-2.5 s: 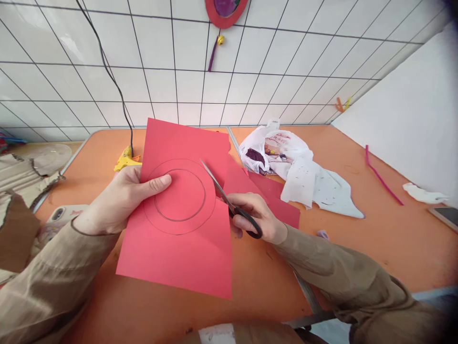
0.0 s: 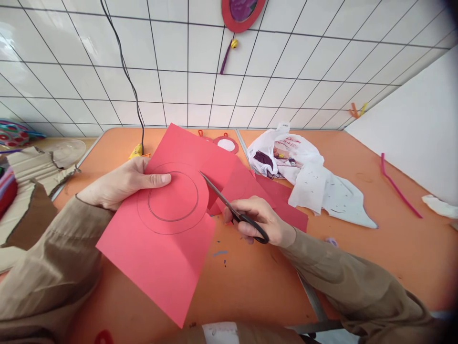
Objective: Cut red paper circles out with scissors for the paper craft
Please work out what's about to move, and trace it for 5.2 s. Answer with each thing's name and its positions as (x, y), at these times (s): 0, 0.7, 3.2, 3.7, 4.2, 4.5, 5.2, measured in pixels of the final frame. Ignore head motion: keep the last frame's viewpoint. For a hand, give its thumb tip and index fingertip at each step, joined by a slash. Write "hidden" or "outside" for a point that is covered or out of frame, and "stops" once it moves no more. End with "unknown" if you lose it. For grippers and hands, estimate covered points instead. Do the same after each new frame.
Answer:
red paper sheet with drawn circles: (170, 210) (168, 184) (128, 132) (119, 133) (177, 186) (179, 187) (197, 204)
black-handled scissors: (235, 211) (234, 213) (170, 293) hidden (311, 201) (269, 192) (252, 191)
left hand: (174, 177)/(183, 175) (165, 159)/(173, 157) (106, 123)/(108, 84) (88, 117)/(103, 81) (171, 162)/(176, 161) (174, 161)/(178, 164) (195, 178)/(198, 183)
right hand: (233, 225)/(229, 224) (250, 233)/(227, 227) (187, 318)/(172, 299) unknown

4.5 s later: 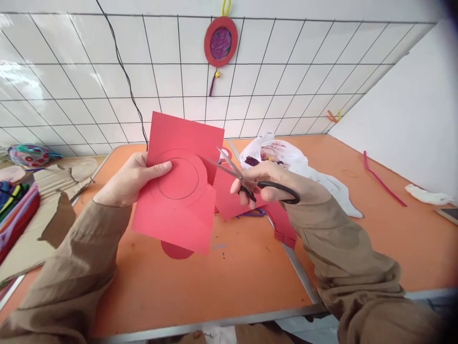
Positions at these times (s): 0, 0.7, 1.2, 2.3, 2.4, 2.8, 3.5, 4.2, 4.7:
red paper sheet with drawn circles: (179, 183) (193, 196) (196, 199) (195, 202) stops
black-handled scissors: (245, 180) (233, 180) (231, 182) (230, 185) stops
left hand: (174, 162)/(177, 165) (191, 175)/(194, 180) (194, 179)/(197, 184) stops
right hand: (258, 198)/(234, 194) (240, 189)/(225, 198) (238, 192)/(228, 202) (242, 200)/(230, 206) (243, 201)/(230, 206) (243, 198)/(231, 206) (238, 202)/(234, 204) (237, 200)/(228, 203) (237, 202)/(230, 204)

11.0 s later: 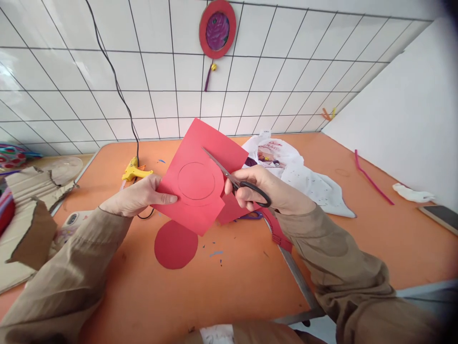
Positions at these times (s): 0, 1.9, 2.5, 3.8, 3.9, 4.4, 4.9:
red paper sheet with drawn circles: (198, 178) hidden (187, 159) (185, 161) (185, 161) (182, 162) (181, 162)
black-handled scissors: (234, 181) (236, 170) (235, 170) (234, 172) stops
right hand: (227, 194)/(231, 196) (231, 176)/(231, 187) (231, 177)/(231, 189) (228, 177)/(230, 189) stops

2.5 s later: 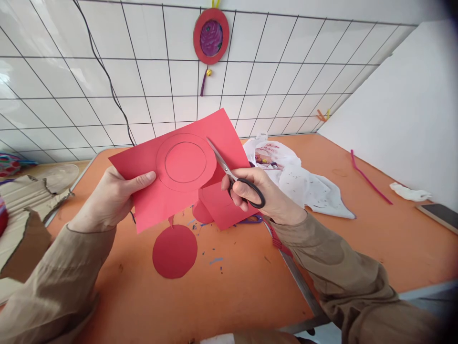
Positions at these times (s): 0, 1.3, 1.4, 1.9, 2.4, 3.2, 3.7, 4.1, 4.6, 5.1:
red paper sheet with drawn circles: (184, 165) (181, 167) (181, 167) (178, 168) (177, 168) (174, 170) (173, 171) (172, 171) (174, 169) (184, 185)
black-handled scissors: (232, 176) (231, 177) (231, 177) (229, 179) (229, 179) (228, 181) (228, 181) (226, 183) (229, 183) (232, 185)
left hand: (157, 172)/(158, 159) (155, 173)/(156, 162) (154, 173)/(155, 163) (152, 172)/(152, 158) (152, 173)/(152, 153) (149, 172)/(151, 153) (150, 173)/(152, 155) (150, 172)/(152, 156) (153, 172)/(154, 160) (163, 183)/(168, 168)
right hand: (228, 183)/(229, 194) (225, 184)/(228, 194) (225, 184)/(228, 194) (224, 187)/(228, 196) (223, 186)/(228, 197) (222, 192)/(229, 200) (220, 194)/(229, 200) (221, 195)/(226, 200) (248, 195)/(227, 202) (249, 193)/(229, 203)

